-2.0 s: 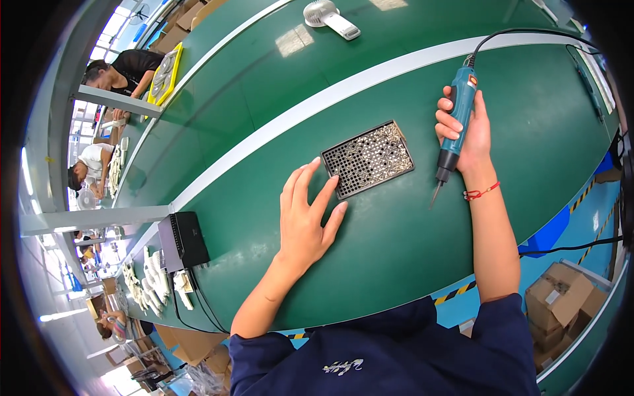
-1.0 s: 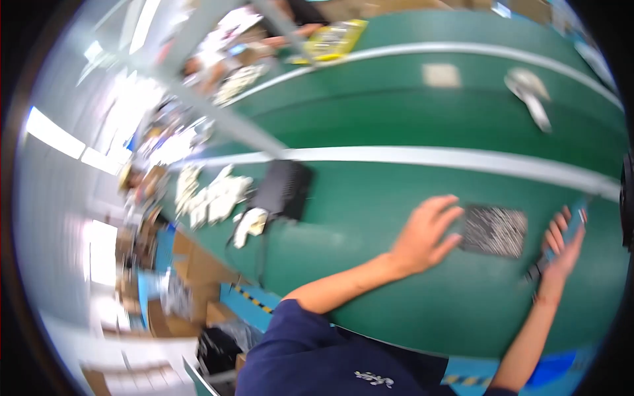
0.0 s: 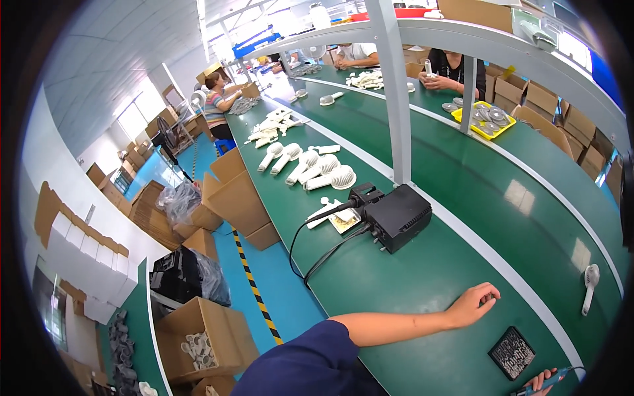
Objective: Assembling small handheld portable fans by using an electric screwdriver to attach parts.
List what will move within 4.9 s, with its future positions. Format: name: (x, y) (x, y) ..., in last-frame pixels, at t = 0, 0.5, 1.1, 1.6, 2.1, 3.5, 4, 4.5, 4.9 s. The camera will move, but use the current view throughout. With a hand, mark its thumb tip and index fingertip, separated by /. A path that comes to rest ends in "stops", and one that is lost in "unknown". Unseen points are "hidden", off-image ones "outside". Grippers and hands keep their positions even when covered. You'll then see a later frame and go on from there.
teal electric screwdriver: (545, 383) (534, 387) (533, 387) (543, 386) (545, 385) (543, 385) (532, 389) outside outside
left hand: (493, 301)/(495, 298) (490, 302)/(494, 299) (490, 306)/(492, 304) (492, 308)/(495, 306) (492, 309)/(495, 307) (491, 309)/(493, 308) (500, 289)/(504, 284) (432, 150)/(427, 139) (418, 147)/(416, 134)
right hand: (553, 383)/(553, 370) (552, 381)/(553, 368) (550, 383)/(552, 369) (555, 383)/(554, 370) (556, 382)/(554, 370) (556, 381)/(553, 371) (550, 384)/(552, 371) (545, 395)/(543, 383) outside/(544, 389)

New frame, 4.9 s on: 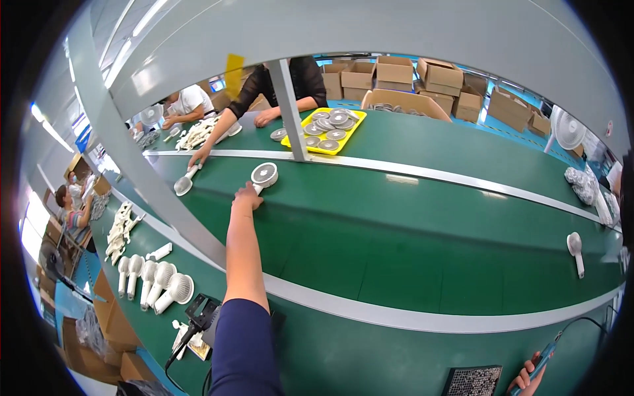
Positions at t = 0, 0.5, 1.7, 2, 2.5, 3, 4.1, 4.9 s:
teal electric screwdriver: (536, 368) (522, 370) (526, 384) (523, 379) (521, 383) (516, 395) outside outside
white handheld fan: (261, 180) (342, 212) outside outside outside outside outside outside
left hand: (256, 199)/(249, 184) (337, 228)/(342, 222) outside outside outside/(423, 395) outside outside outside
right hand: (544, 364)/(537, 355) (539, 358)/(531, 351) (555, 384)/(546, 366) (553, 376)/(547, 356) (552, 381)/(547, 362) (556, 380)/(551, 369) outside unknown

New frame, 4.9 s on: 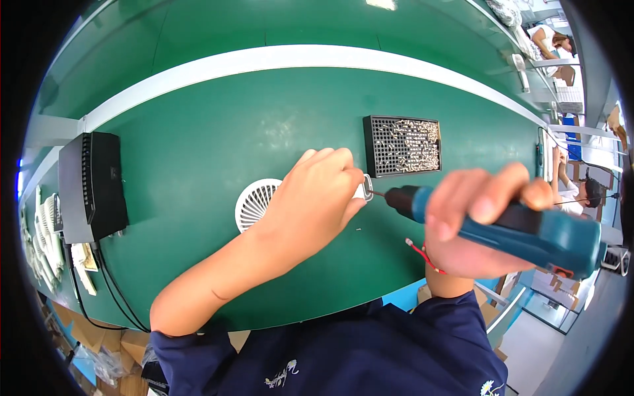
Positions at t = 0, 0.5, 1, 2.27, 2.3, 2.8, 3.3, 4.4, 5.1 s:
teal electric screwdriver: (495, 226) (470, 244) (470, 253) (514, 262) (508, 255) (491, 211) (528, 222) (470, 145) (466, 148)
white handheld fan: (300, 199) (301, 191) (305, 186) (294, 187) (294, 187) (293, 187) (296, 186) outside outside
left hand: (355, 200)/(354, 184) (357, 197)/(354, 179) (350, 187)/(359, 177) (349, 208)/(361, 187) (348, 208)/(359, 187) (342, 199)/(359, 173) (337, 198)/(359, 172) (273, 48)/(271, 9) (257, 65)/(258, 50)
right hand: (556, 254)/(538, 194) (509, 271)/(496, 221) (517, 274)/(504, 235) (530, 289)/(514, 227) (530, 280)/(510, 218) (529, 224)/(478, 164) (562, 246)/(561, 198) (490, 138)/(483, 130) (491, 145)/(480, 132)

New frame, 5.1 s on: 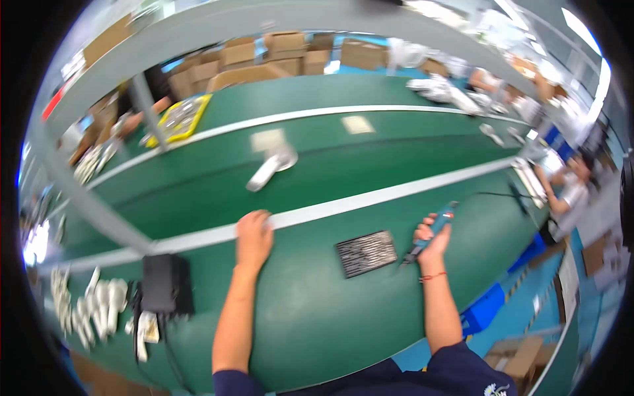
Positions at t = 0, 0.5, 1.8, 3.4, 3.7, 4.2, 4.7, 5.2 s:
teal electric screwdriver: (430, 233) (424, 236) hidden (427, 238) (431, 241) (430, 237) (427, 239) (414, 233)
white handheld fan: hidden hidden hidden (110, 195) (123, 189) (212, 197) (283, 305) (297, 296)
left hand: (270, 225)/(268, 216) (265, 225)/(262, 216) (263, 225)/(261, 216) (131, 202)/(130, 197) (138, 188)/(139, 185) (218, 208)/(216, 193) (296, 303)/(308, 296) (307, 320)/(306, 300)

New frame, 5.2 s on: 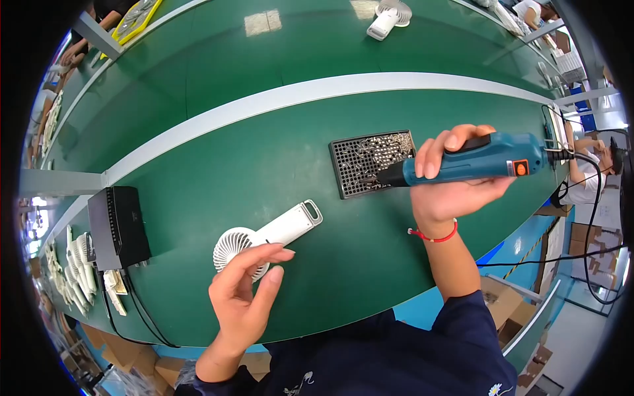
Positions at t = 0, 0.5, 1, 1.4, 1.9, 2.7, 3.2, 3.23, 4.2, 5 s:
teal electric screwdriver: (466, 160) (490, 207) (462, 245) (404, 264) (358, 184) (451, 168) (464, 220) (463, 221) (458, 227) (433, 275)
left hand: (281, 275)/(279, 246) (312, 258)/(306, 233) (331, 276)/(328, 269) (308, 239)/(303, 224) (301, 229)/(299, 208) (305, 230)/(302, 210) (329, 251)/(325, 239) (330, 252)/(324, 242) (332, 270)/(323, 268) (332, 271)/(324, 264)
right hand: (518, 170)/(484, 128) (558, 188)/(541, 155) (540, 213)/(520, 188) (490, 272)/(430, 234) (466, 186)/(307, 131) (523, 184)/(464, 121) (561, 210)/(528, 166) (557, 210)/(523, 166) (545, 197)/(478, 172) (530, 253)/(444, 259)

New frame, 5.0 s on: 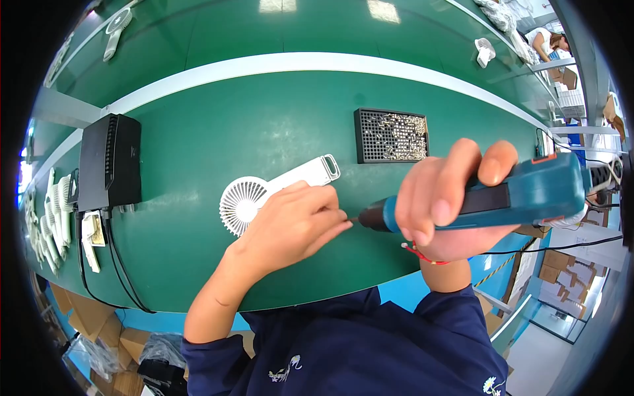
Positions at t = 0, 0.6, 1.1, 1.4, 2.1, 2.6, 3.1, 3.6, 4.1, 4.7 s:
teal electric screwdriver: (475, 201) (446, 187) (436, 169) (428, 165) (460, 171) (452, 178) (472, 172) (474, 153) (509, 205) (488, 212)
white handheld fan: (275, 193) (275, 189) (274, 191) (272, 192) (289, 27) outside stops
white handheld fan: (116, 32) (116, 32) (116, 32) (116, 32) (116, 32) outside (211, 29) (295, 174) (296, 171) (287, 171)
left hand: (343, 229)/(337, 221) (323, 201)/(327, 173) (320, 200)/(325, 175) (309, 190)/(321, 163) (318, 67)/(331, 59) (180, 16)/(175, 7) (199, 34)/(207, 26) (322, 202)/(298, 154) (345, 212)/(348, 190) (349, 236)/(344, 226)
right hand: (540, 194)/(497, 169) (485, 204)/(447, 152) (493, 202)/(426, 130) (487, 204)/(408, 119) (491, 158)/(480, 145) (472, 158)/(463, 144) (502, 174)/(492, 151) (510, 177)/(483, 125) (553, 217)/(552, 177) (542, 212)/(527, 171)

